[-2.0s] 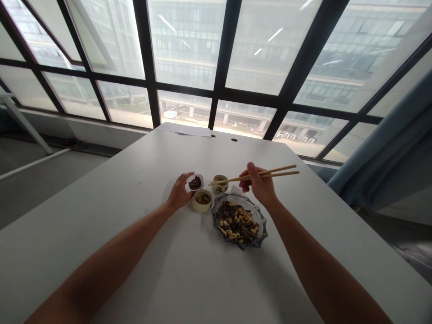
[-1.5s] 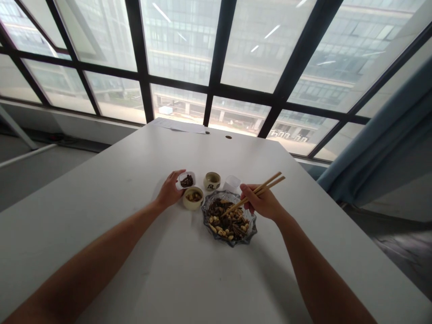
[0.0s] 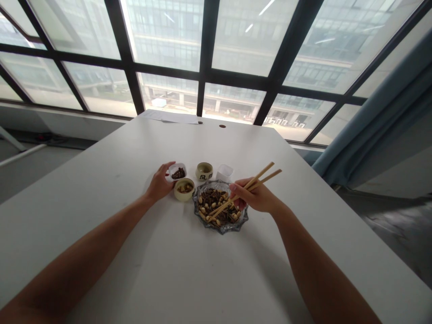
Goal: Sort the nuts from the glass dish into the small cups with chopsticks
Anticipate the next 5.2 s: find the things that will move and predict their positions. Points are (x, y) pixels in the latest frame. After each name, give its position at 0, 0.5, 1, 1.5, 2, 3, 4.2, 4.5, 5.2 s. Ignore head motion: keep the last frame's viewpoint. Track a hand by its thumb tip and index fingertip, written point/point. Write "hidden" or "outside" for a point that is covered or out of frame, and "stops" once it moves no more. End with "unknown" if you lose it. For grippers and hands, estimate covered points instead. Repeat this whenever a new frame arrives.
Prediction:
wooden chopsticks: (244, 192) (247, 186) (246, 186) (235, 176) (247, 179) (248, 180) (247, 186) (261, 183) (264, 184)
right hand: (228, 185)/(232, 199) (238, 173)/(238, 191) (240, 169)/(240, 187) (223, 164)/(218, 179) (234, 168)/(233, 184) (245, 166)/(240, 180) (230, 181)/(235, 193) (246, 172)/(247, 190) (243, 178)/(252, 194)

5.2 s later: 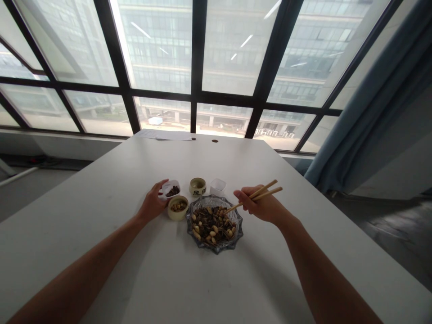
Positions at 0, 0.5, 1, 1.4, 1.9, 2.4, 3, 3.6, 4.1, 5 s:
wooden chopsticks: (254, 197) (253, 199) (259, 192) (257, 188) (233, 175) (225, 176) (215, 178) (242, 190) (239, 203) (245, 194)
right hand: (233, 193)/(244, 207) (231, 194)/(244, 210) (245, 180)/(246, 197) (256, 173)/(251, 189) (222, 163)/(221, 178) (208, 151)/(213, 165) (202, 169)/(210, 185) (222, 183)/(231, 198) (221, 199)/(233, 212) (240, 181)/(239, 194)

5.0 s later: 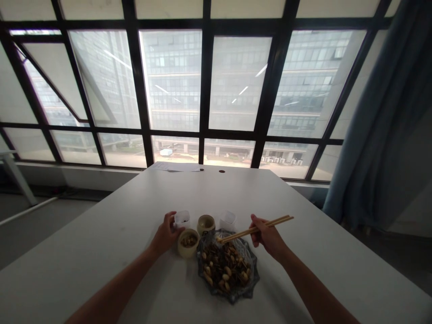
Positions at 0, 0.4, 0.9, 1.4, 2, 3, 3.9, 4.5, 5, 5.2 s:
wooden chopsticks: (256, 229) (257, 230) (257, 231) (254, 231) (252, 232) (239, 245) (251, 235) (254, 230) (254, 230) (258, 225)
left hand: (184, 227)/(177, 213) (182, 232)/(177, 223) (194, 258)/(191, 228) (194, 250)/(194, 223) (194, 248)/(194, 223) (193, 254)/(194, 228) (193, 250)/(193, 226) (188, 238)/(190, 224) (181, 227)/(180, 221) (181, 226)/(179, 218)
right hand: (250, 214)/(250, 229) (251, 217)/(250, 231) (252, 216)/(252, 230) (247, 217)/(246, 233) (247, 218)/(246, 233) (226, 230)/(226, 246) (237, 225)/(241, 241) (245, 217)/(246, 232) (249, 216)/(248, 229) (255, 211)/(255, 225)

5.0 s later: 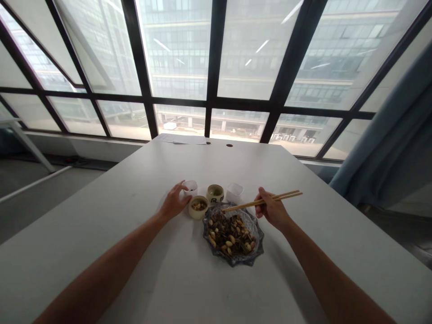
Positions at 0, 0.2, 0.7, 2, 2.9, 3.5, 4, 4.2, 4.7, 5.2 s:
wooden chopsticks: (262, 201) (267, 197) (246, 190) (250, 201) (263, 193) (245, 188) (253, 202) (258, 202) (255, 202) (259, 197)
left hand: (189, 196)/(187, 191) (188, 195)/(186, 188) (191, 196)/(186, 180) stops
right hand: (259, 188)/(256, 200) (266, 184)/(263, 197) (241, 176)/(235, 189) (240, 189)/(241, 205) (262, 178)/(257, 192) (234, 175)/(230, 188) (240, 193)/(243, 207) (244, 192)/(246, 208) (246, 188)/(247, 205) (255, 181)/(257, 195)

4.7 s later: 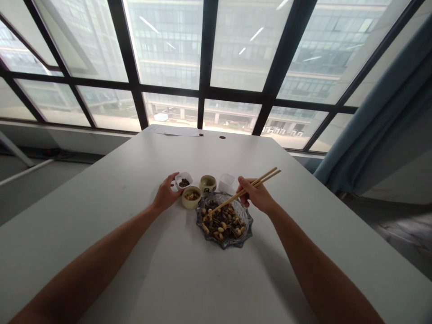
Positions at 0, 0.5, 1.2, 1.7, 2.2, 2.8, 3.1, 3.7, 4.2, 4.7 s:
wooden chopsticks: (246, 190) (250, 186) (255, 184) (254, 189) (250, 193) (260, 199) (257, 200) (257, 195) (263, 180) (243, 186)
right hand: (238, 177)/(238, 193) (247, 170)/(248, 184) (252, 168)/(243, 186) (239, 182)/(244, 197) (234, 185)/(242, 203) (239, 198)/(254, 210) (236, 199)/(251, 211) (242, 185)/(249, 200) (259, 165)/(251, 179) (235, 177)/(233, 186)

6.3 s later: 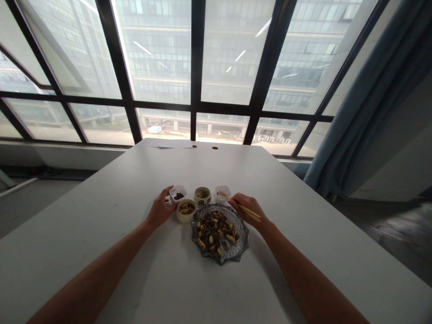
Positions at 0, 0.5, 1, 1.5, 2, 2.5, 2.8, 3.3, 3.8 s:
wooden chopsticks: (242, 207) (256, 195) (244, 201) (246, 199) (260, 189) (256, 191) (252, 192) stops
right hand: (229, 200)/(232, 206) (245, 185)/(242, 196) (227, 196)/(233, 209) (234, 189)/(235, 203) (260, 175)/(252, 188) (247, 180)/(244, 190) (242, 183)/(241, 193) stops

